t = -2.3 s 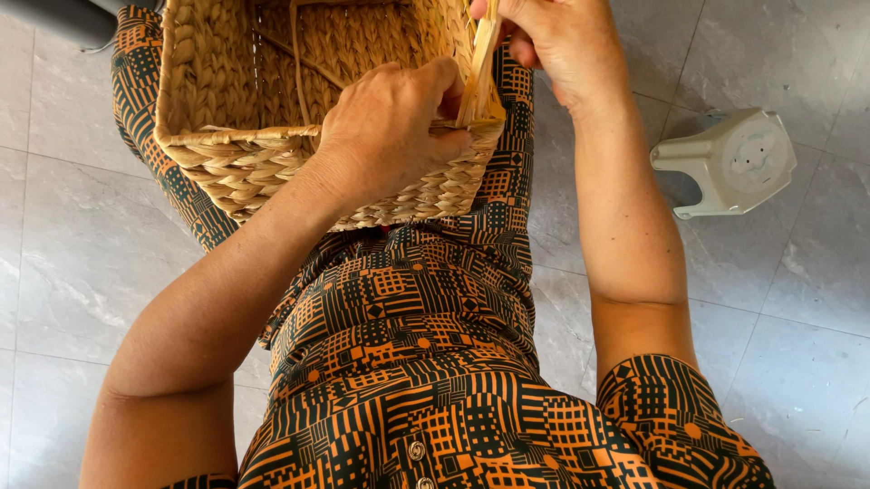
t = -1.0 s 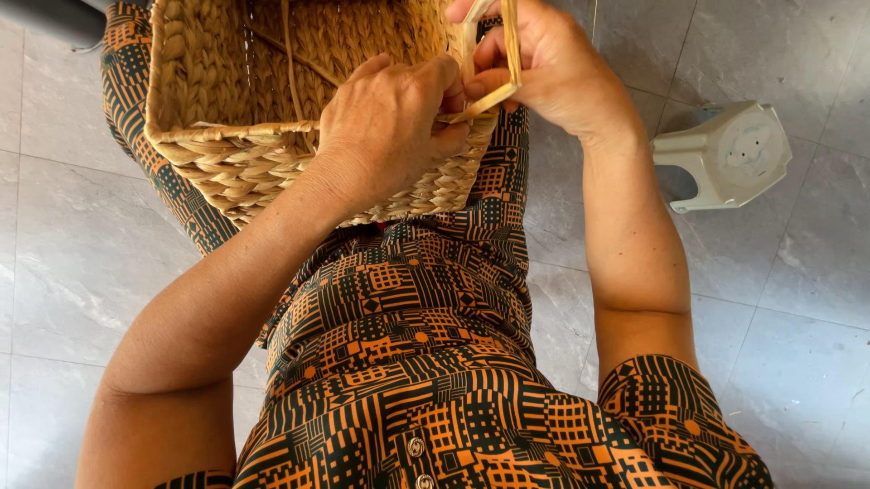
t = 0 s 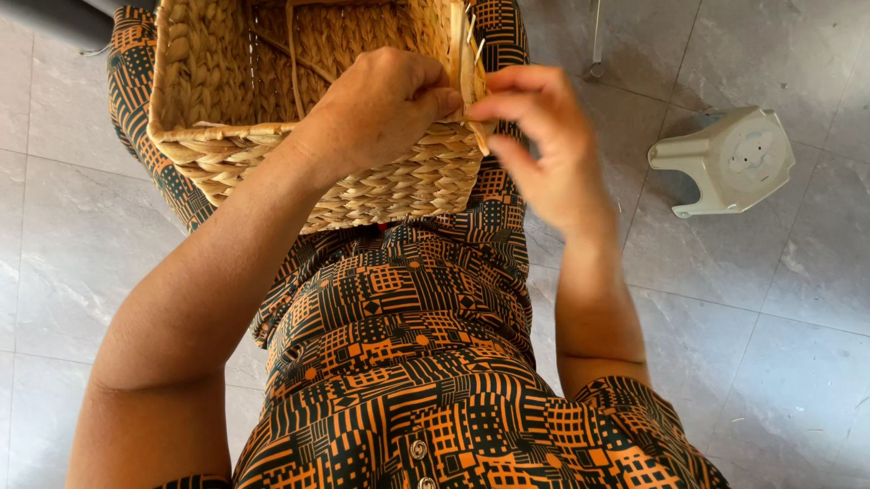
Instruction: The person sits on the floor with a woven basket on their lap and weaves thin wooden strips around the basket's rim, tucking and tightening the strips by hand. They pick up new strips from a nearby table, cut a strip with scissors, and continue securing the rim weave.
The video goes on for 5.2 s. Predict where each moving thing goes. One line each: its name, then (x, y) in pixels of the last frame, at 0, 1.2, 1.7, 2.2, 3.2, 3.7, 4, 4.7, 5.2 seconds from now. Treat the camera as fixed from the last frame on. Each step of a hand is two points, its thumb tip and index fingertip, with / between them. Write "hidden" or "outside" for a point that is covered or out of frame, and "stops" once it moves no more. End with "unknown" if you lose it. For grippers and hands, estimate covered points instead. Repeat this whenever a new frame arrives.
flat pale weaving strip: (469, 75) (598, 283) hidden hidden (475, 40) (471, 41) (468, 48) (499, 42) (496, 49)
left hand: (456, 95)/(439, 101) (461, 127)/(460, 113) (477, 101)/(457, 98) (467, 95)/(447, 95) (462, 129)/(450, 107) (461, 131)/(447, 76) (462, 130)/(455, 58) (465, 125)/(448, 105) (465, 93)/(446, 101)
right hand: (495, 126)/(494, 98) (524, 248)/(518, 231) unknown

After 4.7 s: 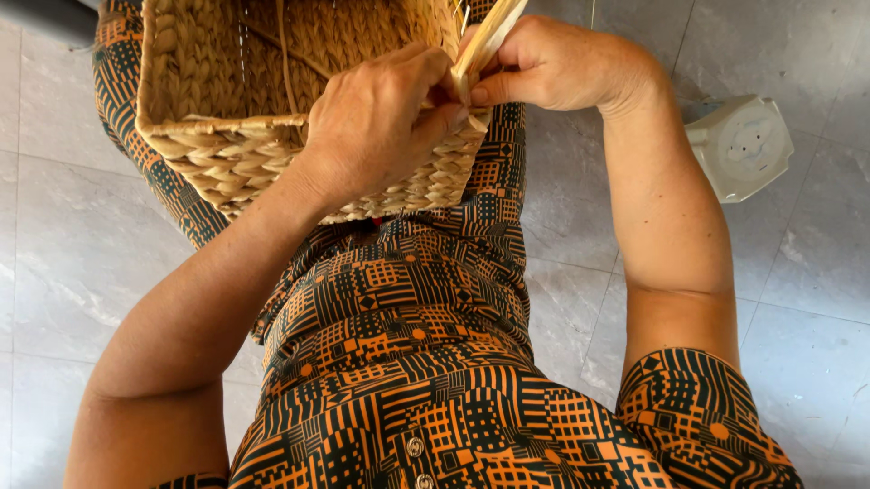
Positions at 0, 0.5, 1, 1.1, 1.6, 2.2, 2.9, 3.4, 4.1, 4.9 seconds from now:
flat pale weaving strip: (492, 30) (488, 37) (523, 231) (496, 234) (636, 197) (515, 16) (489, 17) (481, 41) (569, 202) (547, 20)
left hand: (458, 115)/(440, 95) (458, 83)/(439, 92) (465, 85)/(438, 93) (464, 81)/(435, 92) (457, 123)/(457, 103) (457, 113)/(449, 100) (460, 115)/(449, 80) (482, 105)/(462, 94) (471, 93)/(446, 88) (462, 114)/(457, 99)
right hand: (468, 106)/(456, 101) (476, 128)/(483, 108) (586, 254)/(591, 251) (495, 177)/(489, 154) (575, 175)/(558, 154) outside outside (518, 45)/(520, 30) (536, 177)/(533, 143) outside

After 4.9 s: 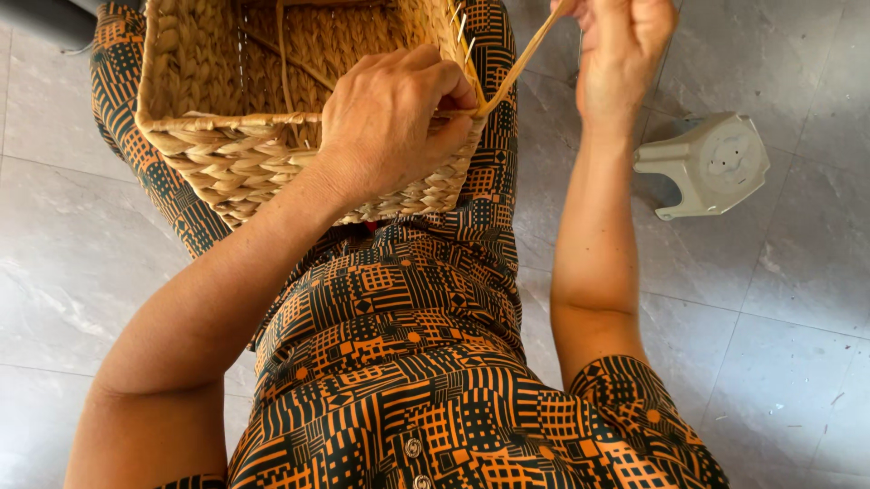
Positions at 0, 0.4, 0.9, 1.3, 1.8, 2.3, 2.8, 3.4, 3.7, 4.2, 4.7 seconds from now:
woven rectangular basket: (310, 84) (309, 90) (315, 88) (310, 88) (302, 90) (309, 88) (307, 90) (315, 45) (319, 32) outside outside
flat pale weaving strip: (541, 34) (536, 40) (478, 31) (478, 35) (562, 167) (578, 167) (584, 134) outside (477, 15) (510, 44) (511, 62)
left hand: (459, 120)/(455, 107) (455, 127)/(445, 113) (457, 128)/(448, 90) (485, 127)/(462, 102) (471, 106)/(448, 77) (465, 132)/(460, 99) (440, 136)/(446, 107) (437, 167)/(420, 138) (445, 161)/(428, 152) (214, 58)/(209, 49) (233, 129)/(228, 131)
right hand: outside outside/(533, 12) (454, 19)/(446, 31) (511, 65)/(502, 38) (590, 178)/(608, 166) (604, 169)/(560, 192) (640, 120)/(599, 151) (484, 7)/(478, 38) (485, 31)/(486, 63) (540, 7)/(521, 43) (535, 17)/(515, 43)

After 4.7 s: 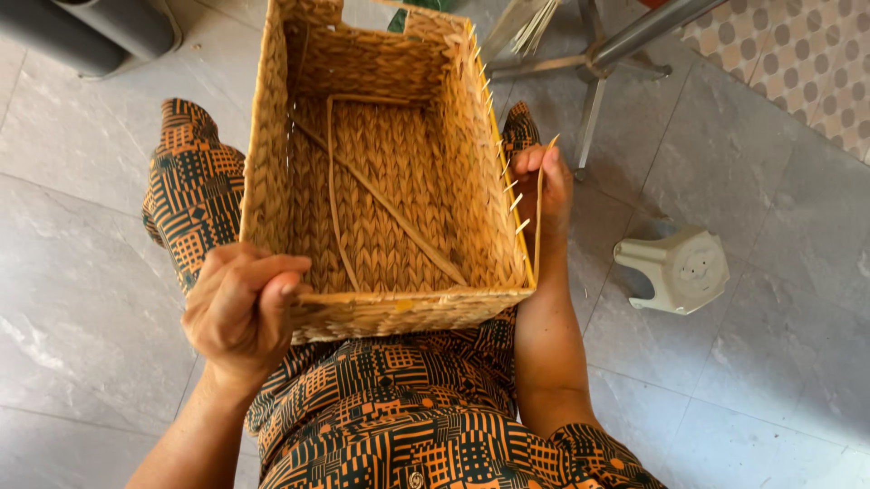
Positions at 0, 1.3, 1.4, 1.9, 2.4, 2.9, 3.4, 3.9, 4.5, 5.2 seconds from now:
woven rectangular basket: (391, 170) (391, 170) (391, 170) (377, 162) (378, 182) (381, 181) (385, 184) (378, 194) (376, 191) (376, 158)
flat pale weaving strip: (540, 204) (557, 182) (560, 182) (515, 161) stops
left hand: (304, 263)/(295, 259) (167, 226)/(177, 217) (176, 212)/(182, 205) (233, 195)/(227, 189) (239, 237)/(234, 211) (253, 258)/(238, 226) (253, 251)/(231, 217) (240, 243)/(220, 213) (238, 229)/(218, 201) (145, 149)/(141, 108)
right hand: (555, 150)/(535, 166) (599, 118)/(565, 136) (599, 119)/(563, 132) (523, 20)/(506, 17) outside outside unknown

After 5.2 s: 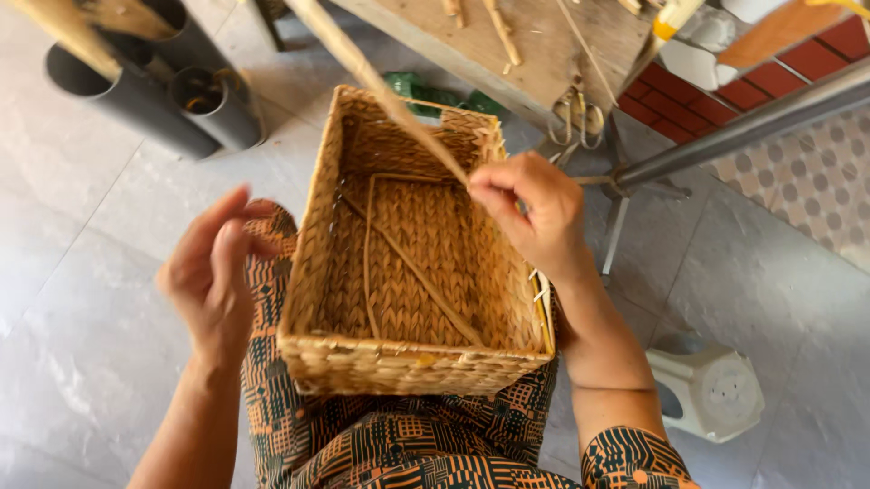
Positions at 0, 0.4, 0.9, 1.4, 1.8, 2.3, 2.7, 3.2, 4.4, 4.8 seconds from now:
long tan reed strip: (381, 92) (367, 210) (370, 319) outside (325, 479) (309, 483) (325, 488) (350, 482) (388, 462) (372, 419)
large metal scissors: (576, 103) (576, 103) (574, 87) (641, 119) (577, 235) (513, 265) (504, 280) (546, 324) (449, 356) (416, 355)
left hand: (232, 226)/(237, 193) (172, 161)/(221, 144) (327, 233)/(337, 190) (305, 270)/(334, 231) (480, 341)/(488, 324) (454, 350)/(460, 338) (442, 360)/(439, 347) (399, 367)/(397, 358) (396, 350)/(396, 340) (351, 340)/(349, 339)
right hand: (474, 186)/(480, 179) (483, 211)/(488, 200) (567, 112)/(578, 81) (626, 169)/(647, 117) (534, 294)/(574, 220) (479, 303)/(509, 242) (471, 316)/(499, 259) (505, 390)/(541, 295) (421, 426)/(451, 333) (411, 393)/(421, 337)

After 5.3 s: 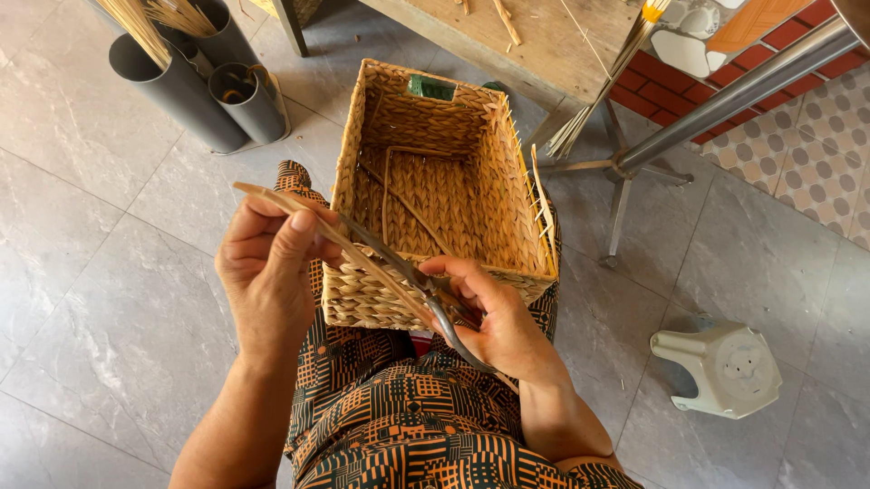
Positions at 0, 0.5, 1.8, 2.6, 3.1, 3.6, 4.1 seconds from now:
long tan reed strip: (374, 269) (389, 221) (383, 242) hidden hidden hidden (413, 250)
large metal scissors: (421, 283) (455, 259) (552, 237) (562, 112) (572, 97) (585, 74) hidden
left hand: (299, 216)/(299, 214) (321, 231)/(263, 191) (371, 254)/(369, 244) unknown
right hand: (425, 325)/(426, 267) (448, 301)/(449, 238) (553, 296)/(540, 224) (568, 94)/(582, 98) unknown

